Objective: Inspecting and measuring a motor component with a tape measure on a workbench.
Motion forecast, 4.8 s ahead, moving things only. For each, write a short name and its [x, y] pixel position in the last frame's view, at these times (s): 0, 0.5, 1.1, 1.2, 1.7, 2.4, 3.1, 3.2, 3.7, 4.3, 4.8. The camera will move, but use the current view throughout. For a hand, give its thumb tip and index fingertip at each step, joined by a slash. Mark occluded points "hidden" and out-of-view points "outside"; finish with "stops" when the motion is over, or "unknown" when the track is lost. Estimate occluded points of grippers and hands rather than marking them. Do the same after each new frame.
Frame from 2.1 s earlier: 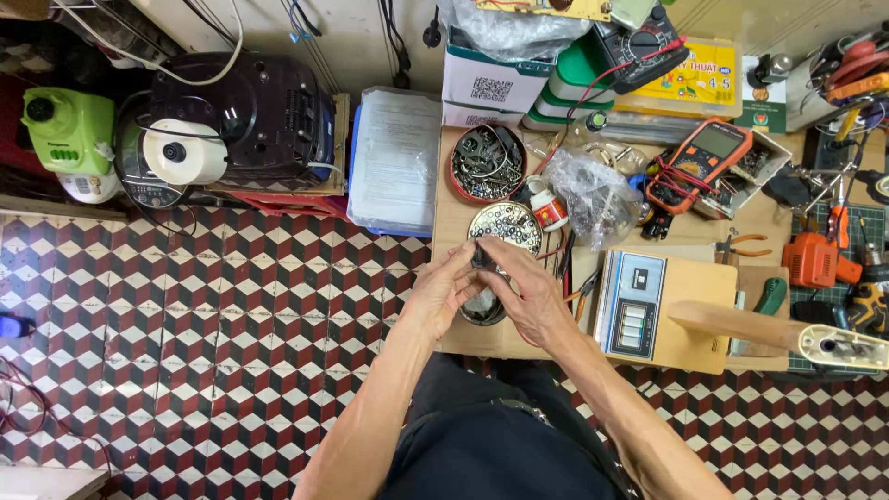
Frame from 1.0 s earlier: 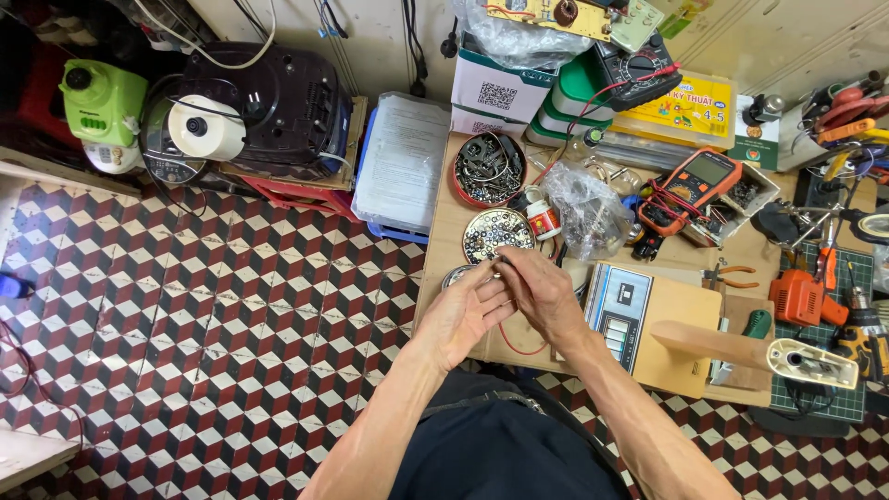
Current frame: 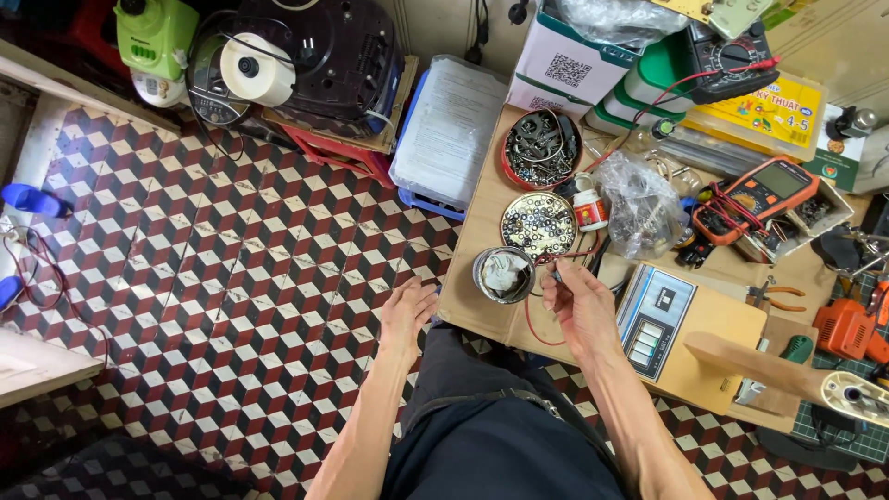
small dark metal part: [556, 275] [545, 288] [516, 273] [503, 277] [355, 325] [9, 331] outside outside outside outside outside
left hand: [414, 284]/[420, 278] [465, 291]/[465, 277] [480, 293]/[478, 276] [480, 294]/[480, 276] [342, 352]/[357, 321] [4, 346]/[19, 316] outside outside outside outside outside
right hand: [563, 262]/[551, 269] [556, 277]/[544, 274] [536, 272]/[520, 263] [523, 273]/[507, 266] [356, 334]/[347, 322] [12, 333]/[10, 326] outside outside outside outside outside

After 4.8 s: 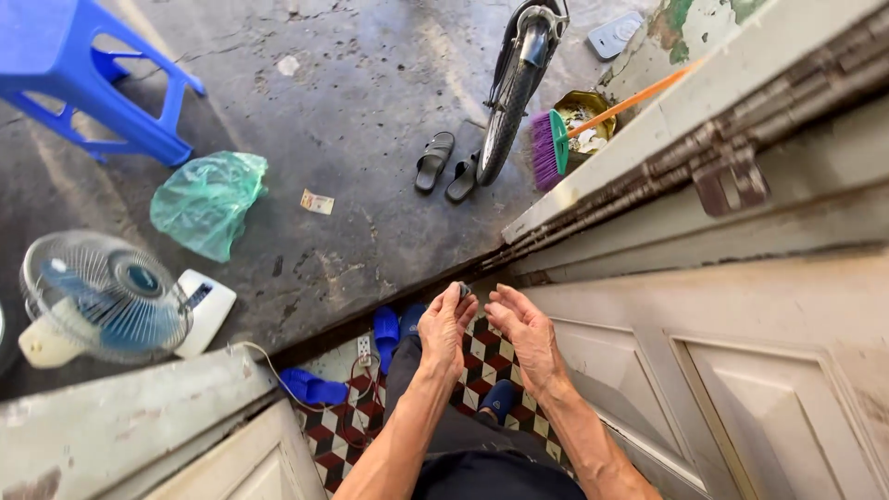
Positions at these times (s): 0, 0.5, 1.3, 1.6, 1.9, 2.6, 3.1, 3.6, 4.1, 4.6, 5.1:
paper banknote: [317, 203] [317, 203] [317, 203] [317, 203] [317, 203] [317, 203] [216, 204] outside outside hidden hidden
left hand: [453, 287]/[460, 287] [503, 139]/[505, 138] [438, 294]/[452, 301] [433, 325]/[448, 326] [396, 363]/[416, 360] [302, 322]/[300, 324] [279, 298]/[283, 301] [122, 485]/[131, 468] outside outside outside
right hand: [497, 304]/[500, 283] [508, 293]/[503, 291] [484, 310]/[476, 303] [474, 329]/[472, 316] [418, 359]/[422, 342] [292, 252]/[297, 221] [260, 218]/[272, 210] [160, 414]/[149, 418] outside outside outside

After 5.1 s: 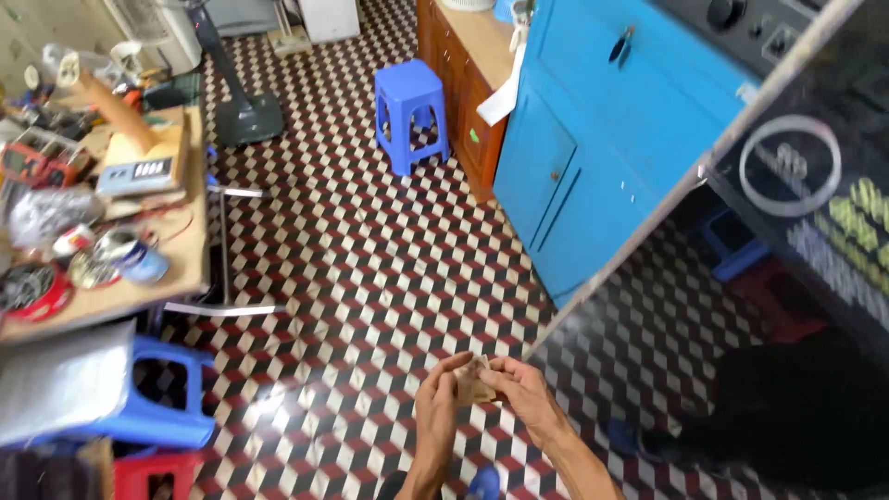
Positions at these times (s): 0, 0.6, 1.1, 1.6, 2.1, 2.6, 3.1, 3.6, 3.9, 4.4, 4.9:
paper banknote: [475, 381] [449, 186] [370, 204] [185, 257] hidden hidden hidden hidden hidden hidden hidden
open tin can of white grease: [133, 257] [133, 257] [133, 257] [133, 257] [146, 272] [126, 276] [105, 247] [147, 290] [143, 300] [134, 286] [134, 286]
left hand: [450, 374]/[468, 359] [456, 229]/[461, 239] [379, 244]/[382, 249] [196, 295]/[199, 300] [185, 276]/[174, 279] [159, 288]/[145, 286] [137, 265]/[93, 267] [155, 294]/[162, 292] [159, 298]/[161, 298] [134, 230]/[139, 236] [167, 93]/[133, 94]
right hand: [486, 368]/[476, 371] [473, 232]/[468, 234] [393, 232]/[389, 235] [267, 244]/[262, 250] [181, 263]/[191, 262] [162, 280]/[159, 287] [215, 196]/[217, 205] [269, 209]/[272, 218] [261, 200]/[264, 206] [227, 180]/[229, 187] [189, 68]/[189, 79]

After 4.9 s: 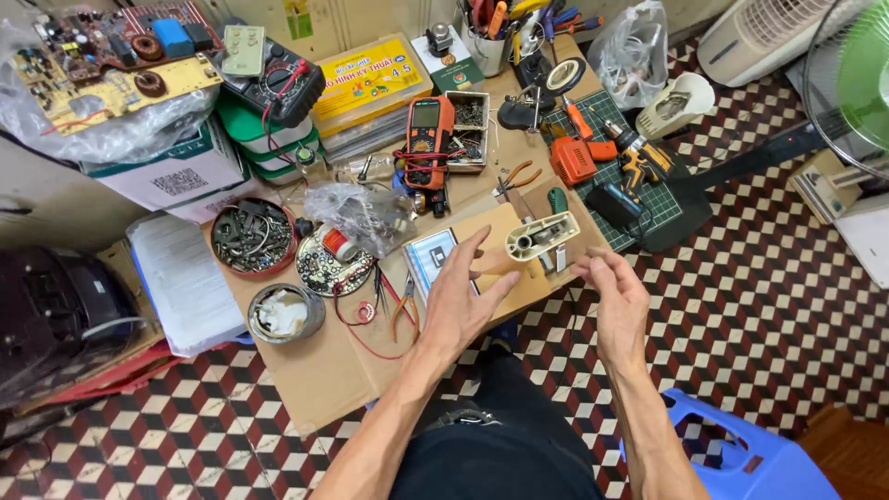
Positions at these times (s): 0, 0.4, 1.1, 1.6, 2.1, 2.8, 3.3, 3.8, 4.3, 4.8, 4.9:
fan motor in clear plastic bag: [361, 217] [361, 217] [361, 217] [361, 217] [368, 220] [367, 220] [361, 221] [345, 230] [351, 350] [352, 383] [340, 399]
beige fan base with neck and control panel: [479, 260] [496, 255] [496, 252] [484, 268] [490, 271] [490, 267] [491, 268] [488, 272] [488, 264] stops
left hand: [516, 280]/[491, 229] [557, 250]/[508, 211] [542, 234]/[530, 221] [426, 287]/[425, 280] [385, 240]/[346, 235] [385, 199]/[338, 240] [387, 201]/[345, 233] [395, 216]/[357, 218] [411, 374]/[404, 365] [365, 446]/[360, 400] [335, 463]/[341, 415]
right hand: [597, 261]/[586, 250] [571, 186]/[543, 194] [571, 188]/[539, 205] [555, 200]/[523, 218] [564, 203]/[530, 218] [574, 191]/[536, 209] [565, 201]/[538, 223] [563, 197]/[533, 217] [471, 357]/[464, 303] [445, 447]/[415, 425] [433, 463]/[397, 441]

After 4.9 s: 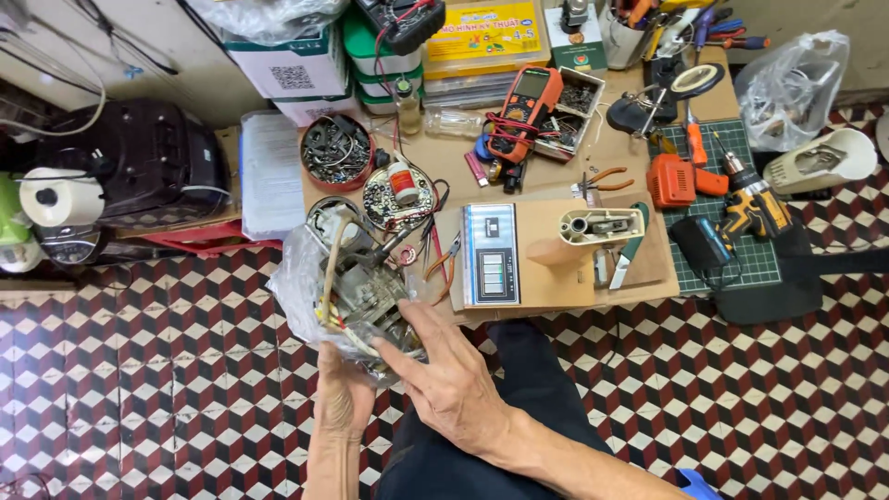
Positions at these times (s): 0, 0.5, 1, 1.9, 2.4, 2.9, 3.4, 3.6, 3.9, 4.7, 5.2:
fan motor in clear plastic bag: [350, 299] [323, 351] [359, 408] [392, 333] [405, 333] [408, 334] [412, 331] [415, 330] [424, 330] [455, 205] [473, 182]
red plastic collar ring: [407, 256] [407, 256] [454, 246] [618, 212] [583, 215] [576, 216] [582, 218] [583, 216] [582, 213] [575, 218] [571, 213]
left hand: [325, 344]/[346, 312] [303, 362]/[307, 340] [332, 401]/[324, 396] [383, 336]/[387, 316] [398, 334]/[400, 315] [406, 330]/[402, 310] [409, 328]/[407, 310] [413, 329]/[409, 312] [425, 330]/[419, 311] [507, 262]/[461, 199] [546, 244]/[492, 155]
right hand: [406, 376]/[381, 337] [428, 306]/[420, 293] [391, 258]/[391, 240] [611, 232]/[636, 209] [581, 236]/[597, 191] [574, 233]/[579, 190] [581, 236]/[577, 195] [574, 235]/[580, 195] [576, 231]/[586, 188] [591, 240]/[583, 195] [587, 237]/[585, 187]

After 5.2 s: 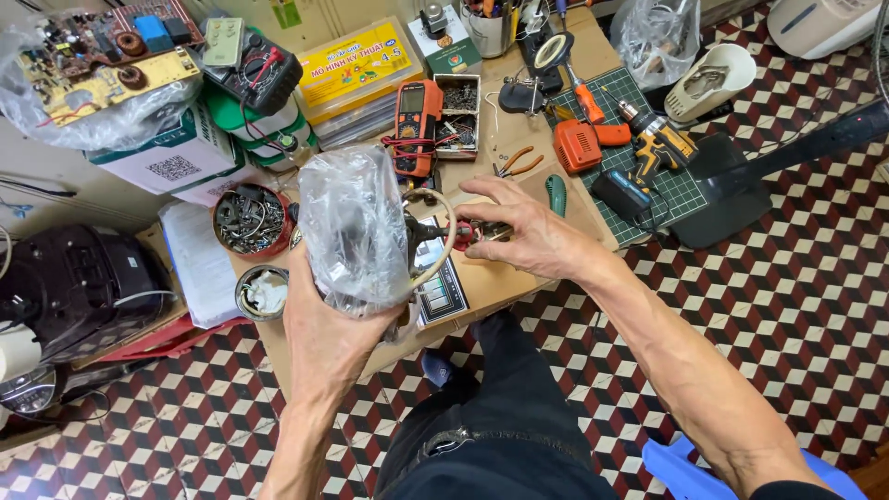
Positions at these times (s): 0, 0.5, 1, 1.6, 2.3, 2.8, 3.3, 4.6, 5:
fan motor in clear plastic bag: [364, 232] [416, 215] [442, 230] [443, 232] [436, 238] [445, 271] [432, 351] [368, 306] [375, 290]
red plastic collar ring: [463, 233] hidden hidden hidden hidden hidden [485, 297] [405, 291] [409, 279]
beige fan base with neck and control panel: [472, 271] [483, 281] [484, 288] [482, 295] [489, 246] [479, 226] [519, 186] [501, 191] [515, 187]
left hand: [413, 296]/[331, 227] [421, 284]/[360, 189] [427, 277]/[420, 192] [439, 299]/[420, 191] [411, 226]/[329, 187] [428, 256]/[375, 293] [430, 382]/[422, 355] [326, 324]/[347, 296] [344, 301]/[359, 295]
right hand: [472, 260]/[454, 213] [469, 261]/[449, 214] [468, 244]/[451, 214] [501, 261]/[486, 190] [514, 269]/[462, 255] [540, 284]/[467, 270] [543, 306]/[480, 269] [453, 310]/[414, 266] [447, 300]/[415, 256]

